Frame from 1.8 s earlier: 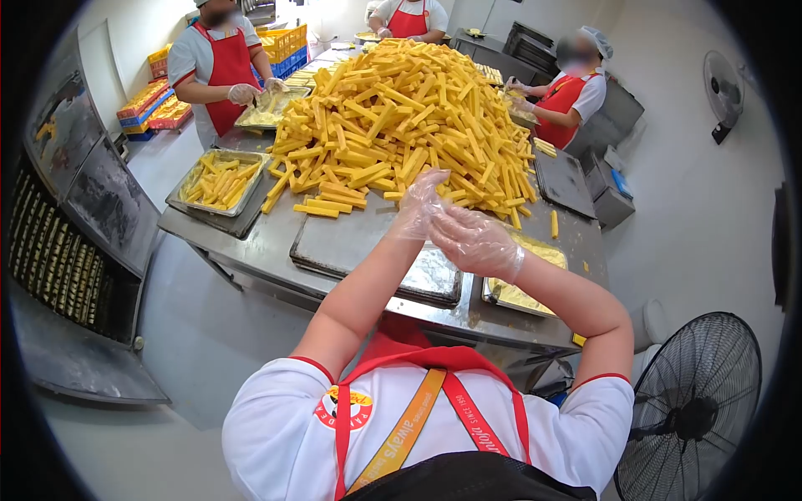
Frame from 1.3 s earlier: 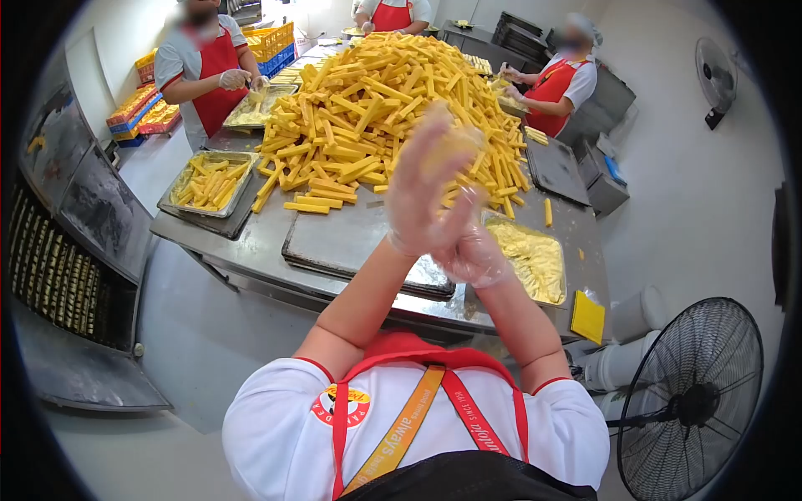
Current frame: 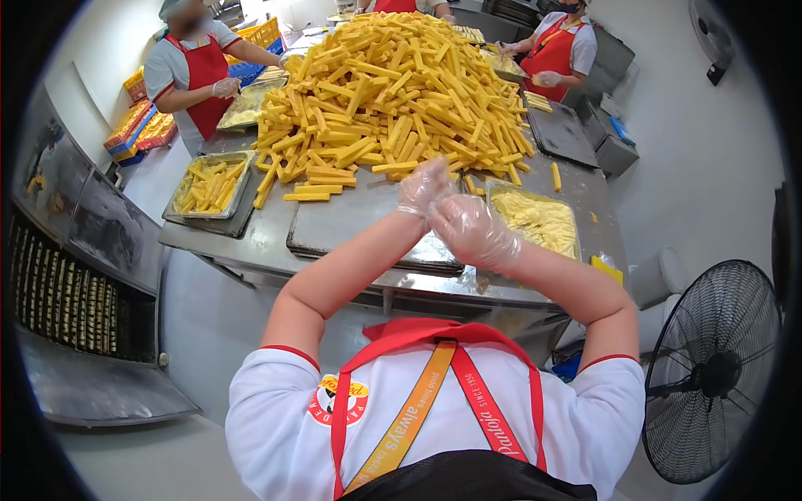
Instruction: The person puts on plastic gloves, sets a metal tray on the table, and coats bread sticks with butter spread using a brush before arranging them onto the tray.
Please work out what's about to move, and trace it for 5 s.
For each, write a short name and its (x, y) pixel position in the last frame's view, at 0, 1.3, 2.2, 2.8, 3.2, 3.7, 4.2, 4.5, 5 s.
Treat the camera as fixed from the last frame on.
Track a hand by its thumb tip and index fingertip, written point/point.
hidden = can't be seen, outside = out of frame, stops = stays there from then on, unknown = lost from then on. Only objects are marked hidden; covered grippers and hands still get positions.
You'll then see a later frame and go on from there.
pile of yellow bread sticks: (391, 100) (391, 100) (391, 100) (391, 100) (391, 100) (384, 94) (369, 103) (377, 115) (393, 114)
left hand: (440, 165)/(445, 164) (448, 164)/(454, 172) (431, 172)/(437, 162) (456, 177)/(458, 171) (380, 215)/(370, 206) (358, 210)/(349, 195) (359, 210)/(350, 194) (359, 211)/(349, 195) (310, 186)/(287, 192)
right hand: (438, 231)/(439, 221) (444, 223)/(432, 207) (445, 246)/(449, 234) (447, 244)/(450, 246) (464, 204)/(460, 187) (375, 129)/(366, 124) (380, 123)/(369, 115) (383, 126)/(380, 119) (452, 122)/(458, 108)

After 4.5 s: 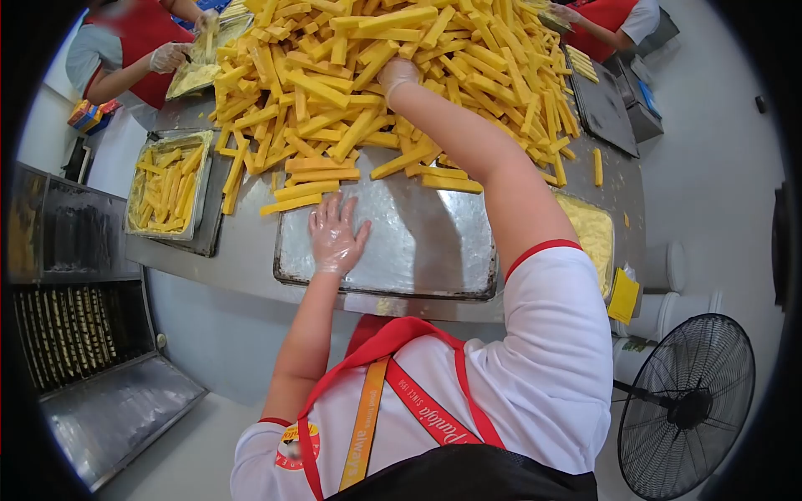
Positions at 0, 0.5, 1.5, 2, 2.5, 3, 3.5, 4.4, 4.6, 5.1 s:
stack of metal baking trays: (386, 235) (386, 235) (386, 235) (386, 235) (386, 235) (386, 235) (386, 235) (386, 235) (386, 235) (392, 212)
pile of yellow bread sticks: (391, 78) (409, 73) (456, 65) (449, 71) (444, 79) (437, 68) (448, 84) (421, 79) (420, 89) (420, 89)
left hand: (366, 224)/(351, 200) (295, 191)/(263, 199) (375, 81)/(345, 82) (542, 84)/(534, 41) (418, 154)/(421, 103) (452, 119)/(406, 100) (528, 57)/(523, 30) (364, 105)/(382, 96) (355, 129)/(361, 113) (291, 221)/(277, 224)
right hand: (393, 83)/(389, 71) (491, 84)/(500, 66) (469, 161)/(460, 149) (589, 124)/(584, 108) (457, 159)/(440, 149) (537, 97)/(526, 66) (587, 105)/(594, 95) (581, 80)/(580, 56) (562, 117)/(576, 93) (484, 246)/(502, 247)

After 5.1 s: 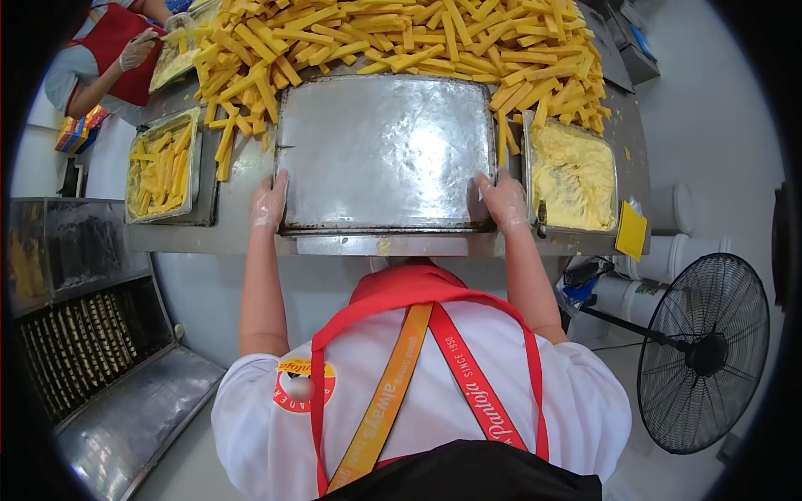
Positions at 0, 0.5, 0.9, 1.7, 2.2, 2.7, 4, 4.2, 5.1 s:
stack of metal baking trays: (385, 153) (382, 154) (388, 158) (388, 157) (388, 133) (377, 128) (377, 117) (379, 113) (376, 119)
left hand: (284, 174)/(272, 181) (288, 168)/(274, 179) (286, 171)/(275, 183) (267, 152)/(270, 158) (253, 126)/(255, 130) (253, 126)/(255, 133) (256, 111)/(247, 126) (254, 114)/(248, 126) (259, 117)/(252, 132)
right hand: (480, 175)/(500, 176) (474, 165)/(492, 183) (472, 171)/(491, 189) (498, 153)/(490, 165) (508, 122)/(502, 132) (511, 116)/(503, 126) (515, 106)/(524, 131) (519, 107)/(525, 129) (519, 106)/(517, 126)

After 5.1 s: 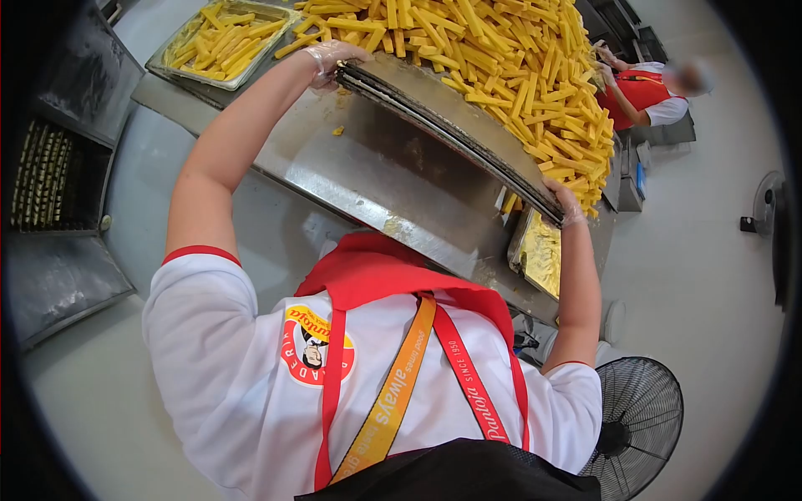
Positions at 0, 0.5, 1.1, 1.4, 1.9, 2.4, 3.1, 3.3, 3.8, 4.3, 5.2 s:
stack of metal baking trays: (451, 121) (448, 123) (449, 126) (449, 125) (453, 123) (461, 118) (433, 143) (424, 149) (421, 156) stops
left hand: (370, 56)/(355, 63) (369, 57)/(357, 65) (372, 58)/(363, 66) (370, 59)/(361, 67) (369, 53)/(355, 63) (380, 48)/(362, 56) (355, 77)/(349, 91) (348, 95)/(336, 100) (343, 101)/(338, 108) (331, 99)/(334, 100) (340, 94)/(336, 92)
right hand: (547, 174)/(538, 187) (545, 177)/(536, 186) (542, 180)/(533, 185) (541, 178)/(534, 184) (545, 176)/(536, 183) (550, 173)/(544, 186) (527, 186)/(516, 196) (518, 193)/(508, 205) (520, 192)/(509, 203) (525, 194)/(519, 202) (518, 201)/(514, 214)

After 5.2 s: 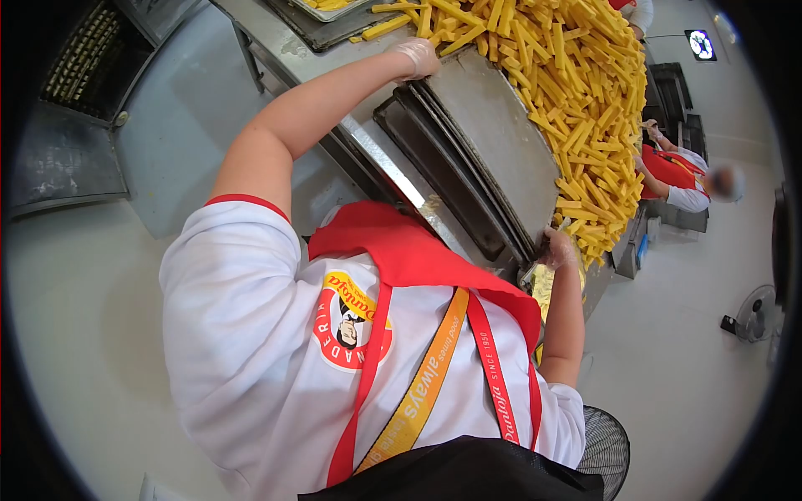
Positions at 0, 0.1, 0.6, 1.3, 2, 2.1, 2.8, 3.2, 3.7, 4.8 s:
stack of metal baking trays: (479, 153) (479, 153) (479, 153) (481, 152) (479, 153) (479, 153) (470, 150) (483, 154) (493, 163) (493, 163)
left hand: (428, 67)/(422, 65) (427, 70)/(422, 64) (421, 67)/(415, 66) (414, 82)/(417, 78) (397, 85)/(404, 79) (401, 88)/(406, 83) (396, 88)/(389, 78) (407, 85)/(391, 84) (520, 105)/(549, 165) (594, 229)/(583, 230)
right hand: (546, 226)/(539, 236) (545, 227)/(539, 237) (543, 232)/(538, 240) (545, 230)/(538, 238) (545, 231)/(538, 241) (545, 231)/(538, 240) (519, 240)/(523, 247) (510, 239)/(507, 247) (594, 259)/(577, 235) (561, 278)/(560, 276)

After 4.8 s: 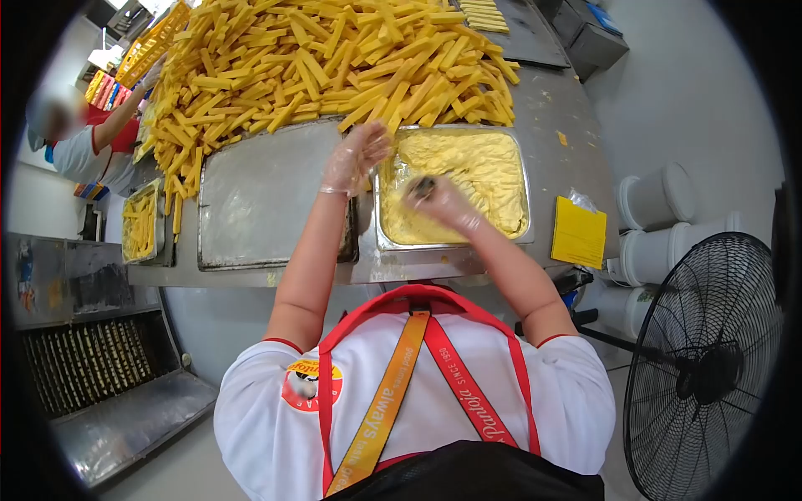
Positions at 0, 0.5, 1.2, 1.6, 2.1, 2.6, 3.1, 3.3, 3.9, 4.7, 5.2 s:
dark-handled butter brush: (421, 190) (476, 139) (472, 173) (475, 165) (468, 162) (471, 169) (471, 150) (466, 143) (468, 159) (453, 191) (450, 199)
yellow bread stick: hidden (389, 121) (412, 175) (406, 184) (407, 185) (411, 185) (408, 186) (407, 186) (414, 184) (391, 192) (220, 176)
left hand: (353, 125)/(379, 126) (394, 130)/(384, 117) (393, 192)/(393, 177) (395, 196)/(385, 160) (392, 196)/(385, 162) (392, 193)/(388, 184) (390, 194)/(394, 184) (391, 196)/(396, 188) (395, 201)/(390, 185) (373, 200)/(375, 193) (218, 196)/(213, 194)
right hand: (414, 195)/(415, 191) (466, 143)/(468, 143) (465, 179)/(471, 170) (450, 169)/(454, 167) (446, 167)/(448, 166) (448, 169)/(455, 168) (447, 158)/(450, 162) (442, 153)/(447, 160) (445, 163)/(447, 160) (436, 204)/(439, 198) (435, 208)/(437, 202)

